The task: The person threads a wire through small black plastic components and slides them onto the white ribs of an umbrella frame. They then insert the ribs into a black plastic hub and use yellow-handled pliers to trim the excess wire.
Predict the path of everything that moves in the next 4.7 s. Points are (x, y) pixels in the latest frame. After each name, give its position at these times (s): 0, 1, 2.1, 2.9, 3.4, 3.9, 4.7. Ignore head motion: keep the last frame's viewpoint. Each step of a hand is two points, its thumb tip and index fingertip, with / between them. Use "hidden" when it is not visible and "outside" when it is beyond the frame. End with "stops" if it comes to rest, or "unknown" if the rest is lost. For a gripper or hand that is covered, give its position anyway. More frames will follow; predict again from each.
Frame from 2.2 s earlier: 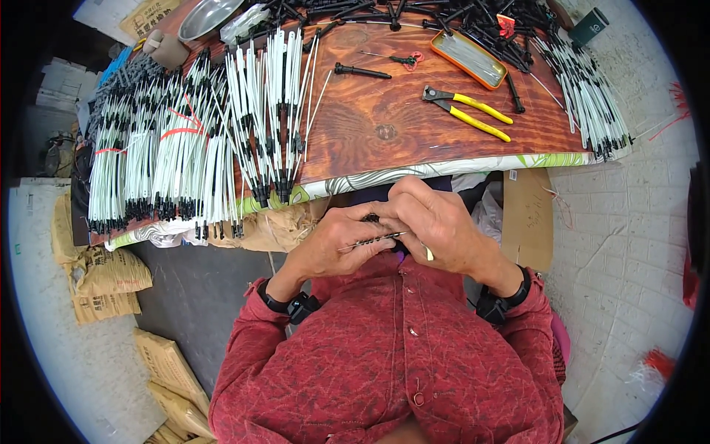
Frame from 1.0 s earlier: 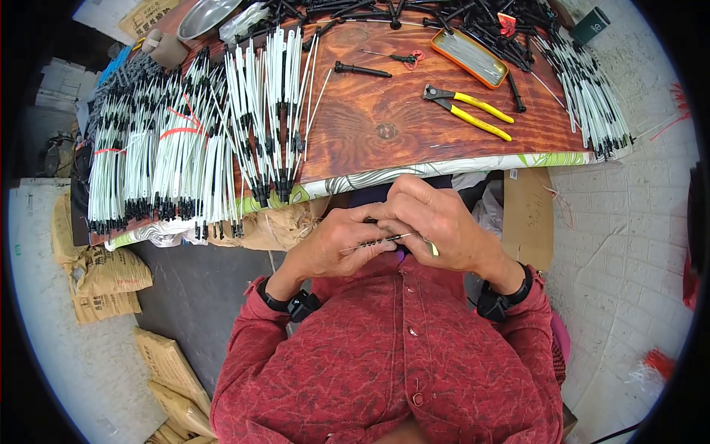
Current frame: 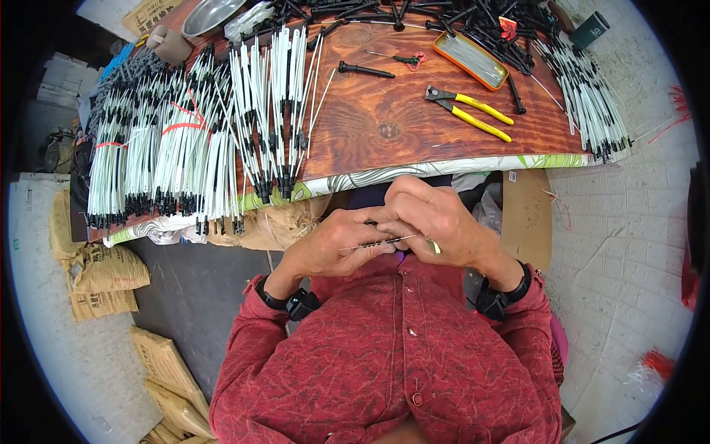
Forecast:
bundle of white umbrella ribs with black fittings: (377, 233) (379, 210) (354, 245) (364, 199) (359, 159) (387, 155) (385, 129)
left hand: (386, 252)/(398, 242) (391, 226)/(395, 224) (312, 192)/(329, 178) (323, 102)/(339, 95) (369, 114)/(406, 107) (389, 178)/(396, 183) (399, 148)/(402, 151)
right hand: (392, 227)/(390, 219) (396, 198)/(404, 193) (372, 239)/(348, 217) (444, 179)/(406, 194) (349, 208)/(346, 203) (429, 197)/(421, 173) (380, 179)/(383, 126)

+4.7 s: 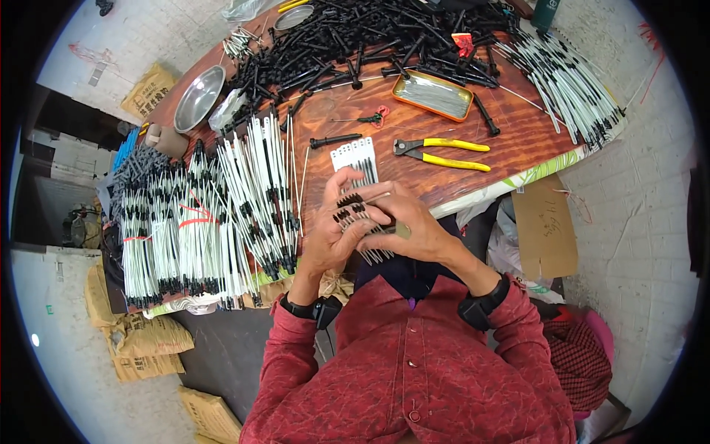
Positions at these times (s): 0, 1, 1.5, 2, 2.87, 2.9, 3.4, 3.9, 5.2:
bundle of white umbrella ribs with black fittings: (359, 202) (365, 204) (374, 200) (373, 199) (380, 214) stops
left hand: (373, 219)/(379, 218) (378, 247)/(315, 168) (398, 253)/(371, 170) (393, 257)/(387, 202) (390, 275)/(409, 242) (389, 276)/(410, 242) (392, 268)/(409, 238) (393, 271)/(402, 242) (396, 267)/(403, 239)
right hand: (365, 248)/(357, 200) (360, 237)/(360, 212) (376, 250)/(372, 226) (375, 245)/(352, 221) (435, 170)/(418, 148) (431, 171)/(414, 150) (378, 182)/(358, 180) (436, 94)/(435, 88) (423, 174)/(412, 169)

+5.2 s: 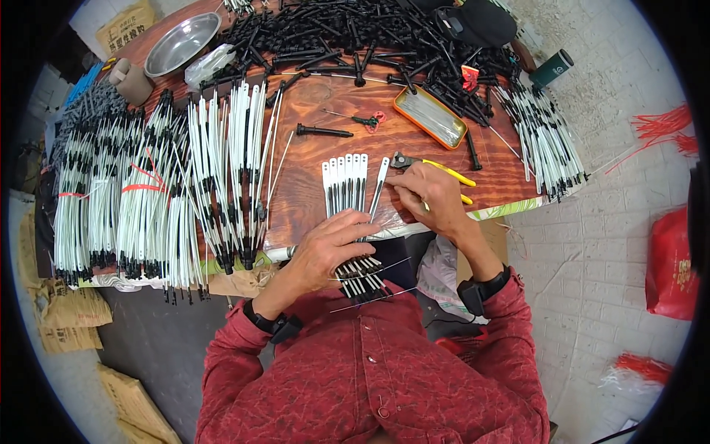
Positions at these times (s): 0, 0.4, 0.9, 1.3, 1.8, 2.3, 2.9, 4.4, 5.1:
thin metal wire: (379, 181) (378, 182) (375, 179) (375, 179) (374, 180) (371, 179) (363, 177) hidden hidden
left hand: (360, 276)/(371, 250) (360, 276)/(371, 251) (359, 269)/(372, 250) (359, 272)/(372, 251) (345, 273)/(370, 248) stops
right hand: (403, 190)/(395, 183) (398, 192)/(392, 184) (385, 182)/(383, 176) (386, 179)/(383, 175) (385, 182)/(382, 177) (382, 181)/(377, 176) (376, 180)/(369, 175) stops

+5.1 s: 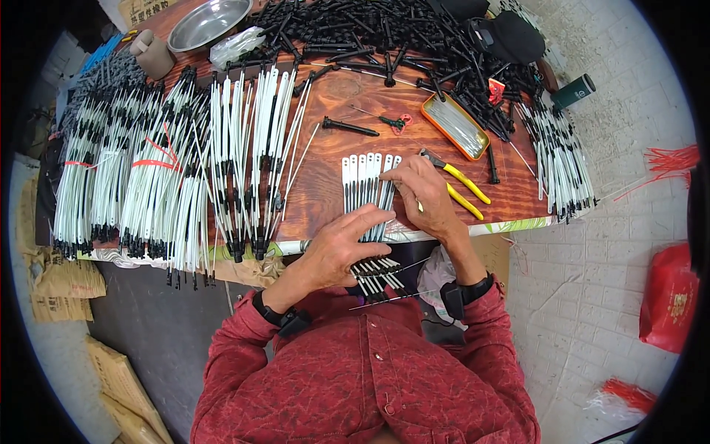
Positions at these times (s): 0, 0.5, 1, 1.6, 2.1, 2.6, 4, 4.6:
left hand: (354, 270)/(384, 249) (356, 270)/(385, 250) (355, 270)/(384, 250) (369, 273)/(387, 251) (358, 269)/(386, 250) (357, 271)/(386, 252) (357, 272)/(386, 253) (371, 272)/(387, 255)
right hand: (399, 182)/(389, 177) (401, 182)/(389, 175) (397, 183)/(387, 176) (393, 182)/(387, 178) (394, 182)/(389, 178) (387, 181)/(382, 177) (381, 183)/(371, 179) unknown

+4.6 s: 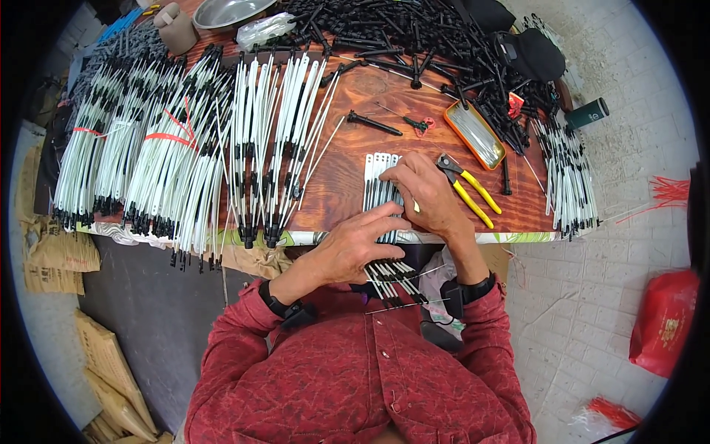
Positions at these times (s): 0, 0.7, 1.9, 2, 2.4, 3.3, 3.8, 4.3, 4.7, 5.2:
bundle of white umbrella ribs with black fittings: (384, 228) (385, 229) (382, 232) (381, 235) (382, 230) (377, 226) (375, 223) (373, 220) (373, 221) (380, 282)
left hand: (381, 270)/(399, 254) (380, 270)/(399, 257) (369, 274)/(390, 266) (369, 275)/(389, 266) (362, 273)/(387, 264) (363, 276)/(386, 259) (365, 270)/(386, 257) (374, 268)/(386, 256) (367, 269)/(385, 258) (375, 315)/(385, 305)

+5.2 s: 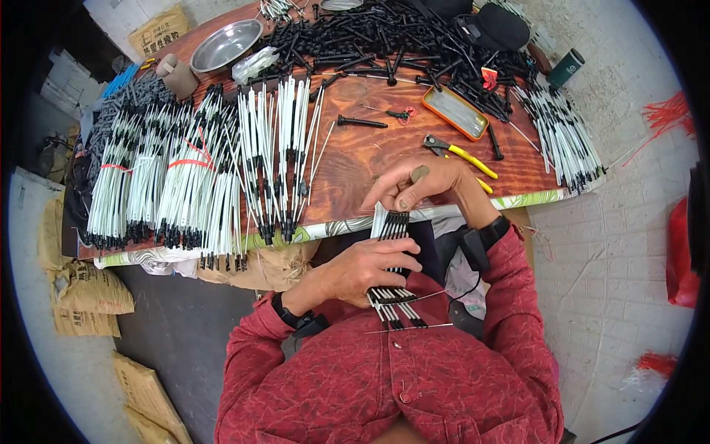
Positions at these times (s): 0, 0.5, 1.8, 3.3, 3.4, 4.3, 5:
bundle of white umbrella ribs with black fittings: (389, 262) (394, 276) (402, 266) (406, 266) stops
left hand: (392, 297)/(400, 285) (405, 334)/(415, 315) (412, 280)/(412, 246) (419, 231)/(422, 210) (419, 231)/(421, 211) (377, 217)/(375, 224) (413, 224)/(420, 217)
right hand: (399, 215)/(364, 208) (408, 243)/(387, 236) (403, 257)/(388, 254) (395, 256)/(378, 252) (395, 257)/(378, 254) (397, 250)/(374, 249) (396, 244)/(382, 242)

